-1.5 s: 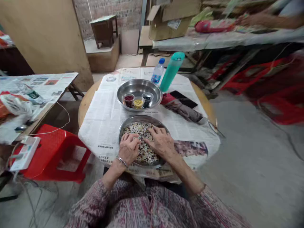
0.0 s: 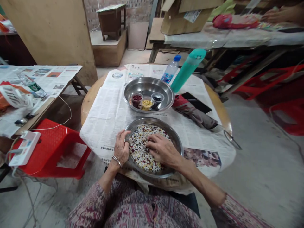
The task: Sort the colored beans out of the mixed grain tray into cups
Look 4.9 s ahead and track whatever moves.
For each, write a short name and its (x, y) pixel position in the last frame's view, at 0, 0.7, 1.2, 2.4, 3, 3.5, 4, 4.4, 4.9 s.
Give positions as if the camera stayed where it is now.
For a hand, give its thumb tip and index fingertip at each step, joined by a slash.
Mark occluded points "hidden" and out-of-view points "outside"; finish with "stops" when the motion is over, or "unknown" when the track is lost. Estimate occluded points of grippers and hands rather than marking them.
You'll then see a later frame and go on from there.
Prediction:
left hand: (126, 143)/(130, 133) (126, 143)/(130, 133) (126, 143)/(131, 134) (157, 139)/(157, 129) (142, 139)/(143, 133) (160, 168)/(161, 161) (143, 136)/(147, 134) (161, 154)/(161, 155) (145, 140)/(146, 142)
right hand: (150, 149)/(147, 149) (143, 138)/(143, 131) (156, 136)/(153, 133) (166, 152)/(161, 150) (167, 152)/(165, 151) (170, 152)/(167, 156) (171, 153)/(168, 151) stops

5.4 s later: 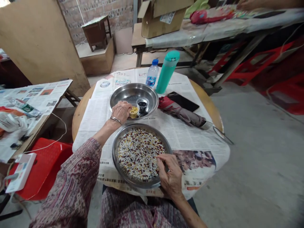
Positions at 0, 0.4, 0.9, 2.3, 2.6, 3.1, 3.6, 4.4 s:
left hand: (130, 108)/(131, 109) (132, 110)/(132, 111) (134, 107)/(133, 109) (147, 175)/(148, 173) (139, 153)/(142, 152) (146, 154)/(149, 152) (139, 164)/(144, 156) (150, 141)/(160, 141)

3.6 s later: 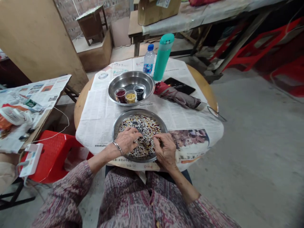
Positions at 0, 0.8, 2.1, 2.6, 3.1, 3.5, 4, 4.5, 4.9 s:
left hand: (137, 145)/(142, 138) (147, 124)/(156, 123) (154, 144)/(156, 130) (130, 134)/(132, 134) (143, 134)/(146, 131) (144, 143)/(146, 135) (135, 152)/(132, 146) (138, 139)/(141, 132) (141, 147)/(145, 147)

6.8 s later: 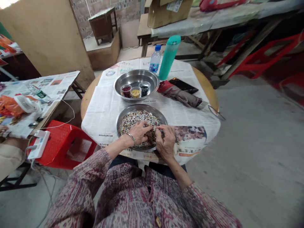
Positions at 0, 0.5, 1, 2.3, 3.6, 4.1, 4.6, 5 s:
left hand: (147, 137)/(152, 130) (134, 122)/(135, 120) (153, 135)/(156, 134) (121, 129)/(126, 130) (121, 126)/(125, 123) stops
right hand: (158, 130)/(155, 130) (158, 129)/(155, 130) (159, 129)/(156, 129) (140, 127)/(139, 130) (128, 135)/(125, 136) (140, 129)/(139, 127) (140, 128)/(136, 129) (132, 128)/(127, 128)

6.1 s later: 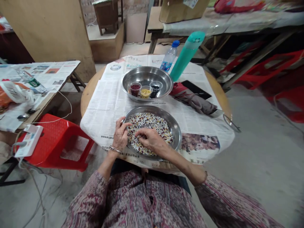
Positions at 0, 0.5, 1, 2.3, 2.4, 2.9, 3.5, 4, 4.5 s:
right hand: (140, 139)/(135, 139) (146, 121)/(140, 120) (150, 142)/(146, 145) (153, 123)/(148, 122) (154, 124)/(150, 123) (149, 90)/(148, 91) (146, 92)/(146, 92) (142, 139)/(143, 142) (141, 120)/(142, 119)

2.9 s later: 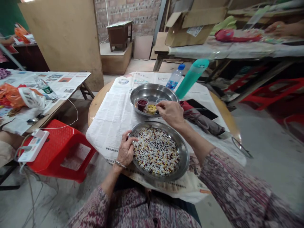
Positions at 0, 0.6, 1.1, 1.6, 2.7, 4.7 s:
left hand: (131, 145)/(139, 142) (131, 146)/(139, 142) (131, 145)/(139, 142) (131, 146)/(138, 143) (147, 160)/(149, 155) (170, 165)/(172, 162)
right hand: (157, 106)/(156, 107) (154, 107)/(154, 107) (149, 155)/(149, 158) (148, 135)/(149, 134) (171, 160)/(166, 155) (181, 158)/(177, 154)

